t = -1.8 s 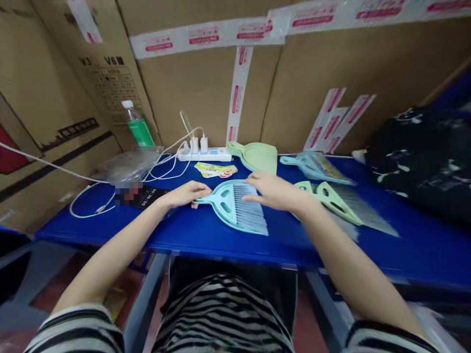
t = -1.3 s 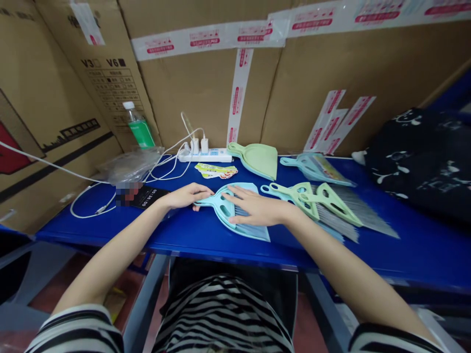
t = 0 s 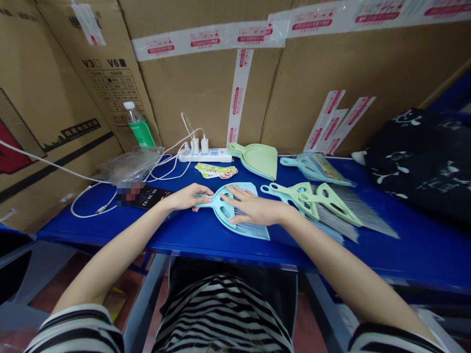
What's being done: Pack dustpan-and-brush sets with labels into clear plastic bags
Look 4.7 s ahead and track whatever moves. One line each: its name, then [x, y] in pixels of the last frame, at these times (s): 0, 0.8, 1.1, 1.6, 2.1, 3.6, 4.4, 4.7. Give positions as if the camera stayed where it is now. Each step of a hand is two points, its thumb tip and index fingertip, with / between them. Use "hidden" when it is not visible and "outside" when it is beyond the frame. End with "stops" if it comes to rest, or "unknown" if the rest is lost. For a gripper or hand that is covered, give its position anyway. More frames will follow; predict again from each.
right hand: [224, 224]/[217, 196] [236, 226]/[227, 191] [243, 219]/[233, 195] [240, 206]/[233, 195] [243, 198]/[240, 197] [247, 192]/[246, 194] [239, 195]/[238, 193] [241, 188]/[241, 192]

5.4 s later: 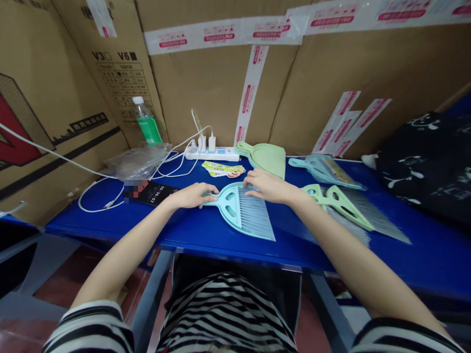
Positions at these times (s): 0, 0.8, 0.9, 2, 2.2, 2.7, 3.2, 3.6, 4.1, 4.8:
yellow printed paper label: hidden [223, 169] [224, 169] [248, 198] [254, 205] [253, 208] stops
right hand: [245, 192]/[243, 191] [240, 171]/[237, 175] [239, 171]/[237, 175] unknown

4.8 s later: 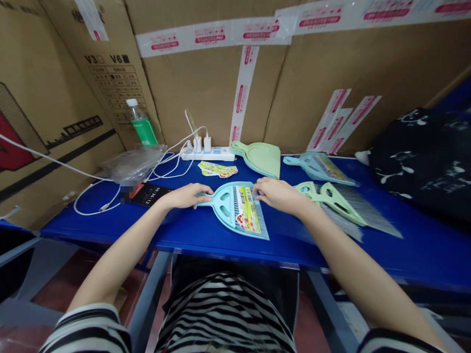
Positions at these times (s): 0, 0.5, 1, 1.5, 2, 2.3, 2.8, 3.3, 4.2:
right hand: [257, 196]/[254, 198] [261, 194]/[258, 198] [260, 192]/[258, 197] [260, 194]/[256, 196] [259, 193]/[258, 199] [260, 193]/[259, 198] [259, 195]/[256, 198] [258, 193]/[256, 198] [246, 214]/[238, 191]

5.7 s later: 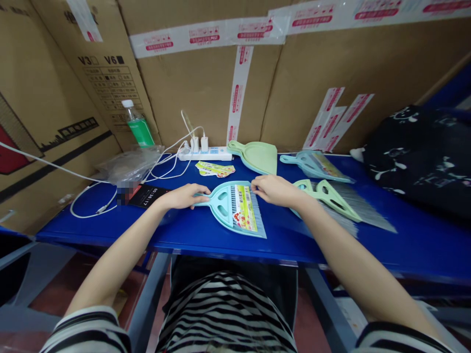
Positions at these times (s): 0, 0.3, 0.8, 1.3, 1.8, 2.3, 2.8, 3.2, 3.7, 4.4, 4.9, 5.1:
light blue dustpan-and-brush set: [231, 205] [231, 205] [231, 206] [233, 209] [238, 216] [235, 198] [227, 198] [227, 198] [226, 198] [228, 196] [244, 194] [253, 192]
yellow printed paper label: [245, 208] [245, 208] [245, 208] [247, 211] [251, 217] [248, 199] [239, 199] [240, 200] [240, 200] [240, 195] [260, 193] [273, 192]
clear plastic bag: hidden hidden hidden hidden hidden hidden hidden hidden [129, 165] [184, 174] [190, 183] [194, 186]
left hand: [210, 201]/[210, 202] [210, 201]/[209, 202] [210, 200]/[211, 202] [208, 199]/[217, 203] [214, 199]/[221, 203] [209, 189]/[216, 191] [199, 189]/[207, 191] [180, 174]/[184, 171] [154, 173]/[155, 170] [190, 191]/[202, 183] [194, 194]/[206, 198] [194, 201]/[205, 207]
right hand: [255, 191]/[253, 197] [261, 190]/[257, 195] [257, 189]/[253, 195] [260, 183]/[252, 185] [251, 184]/[252, 194] [252, 177]/[246, 166] [242, 186]/[238, 178] [239, 195]/[243, 188] [239, 193]/[243, 189] [240, 187]/[241, 183] [255, 184]/[253, 178] [265, 181]/[262, 175]

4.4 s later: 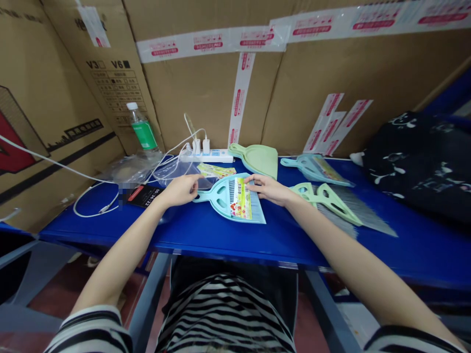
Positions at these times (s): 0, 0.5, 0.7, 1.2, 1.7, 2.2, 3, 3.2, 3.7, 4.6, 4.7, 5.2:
light blue dustpan-and-brush set: [230, 197] [245, 195] [254, 194] [247, 192] [246, 195] [246, 196] [252, 194] [250, 195] [233, 197] [235, 195] stops
yellow printed paper label: [241, 197] [261, 195] [274, 194] [262, 194] [261, 198] [262, 198] [269, 197] [268, 197] [248, 201] [250, 198] stops
clear plastic bag: [186, 176] [192, 184] [196, 187] [197, 192] [197, 196] [198, 195] [198, 195] [197, 196] [200, 194] [204, 197] stops
left hand: [192, 192]/[204, 184] [196, 195]/[208, 200] [196, 202]/[207, 208] [213, 207]/[220, 202] [209, 199]/[204, 202] [205, 198]/[203, 198] [206, 198]/[206, 198] [203, 195]/[205, 198] [206, 187]/[207, 190] [184, 184]/[191, 172] [186, 185]/[194, 172] [185, 183]/[189, 172]
right hand: [241, 188]/[243, 185] [256, 186]/[254, 180] [266, 183]/[263, 178] [261, 184]/[260, 179] [258, 191]/[259, 184] [260, 189]/[260, 184] [264, 189]/[266, 183] [263, 189]/[265, 183] [249, 190]/[251, 184] [250, 188]/[252, 182] stops

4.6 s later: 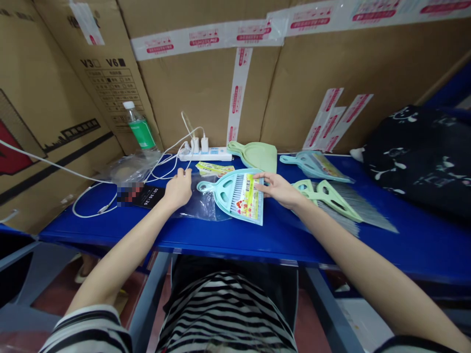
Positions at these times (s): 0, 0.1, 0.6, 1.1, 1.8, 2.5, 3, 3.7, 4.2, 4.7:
light blue dustpan-and-brush set: [234, 193] [235, 193] [234, 193] [231, 195] [228, 196] [223, 196] [222, 195] [219, 194] [212, 193] [213, 192]
yellow printed paper label: [249, 196] [249, 197] [250, 196] [247, 198] [242, 199] [237, 199] [236, 197] stops
left hand: [183, 184]/[189, 171] [184, 184]/[192, 171] [183, 182]/[187, 172] [192, 184]/[199, 173] [189, 186]/[195, 174] [185, 183]/[189, 172] [184, 184]/[190, 175] [181, 183]/[186, 176] [173, 183]/[180, 183] [174, 182]/[182, 183]
right hand: [249, 186]/[250, 180] [249, 187]/[251, 180] [250, 185]/[251, 179] [246, 188]/[249, 182] [244, 187]/[243, 183] [244, 186]/[240, 180] [238, 201]/[231, 187] [237, 199]/[232, 184] [239, 199]/[232, 192] [242, 193]/[236, 190]

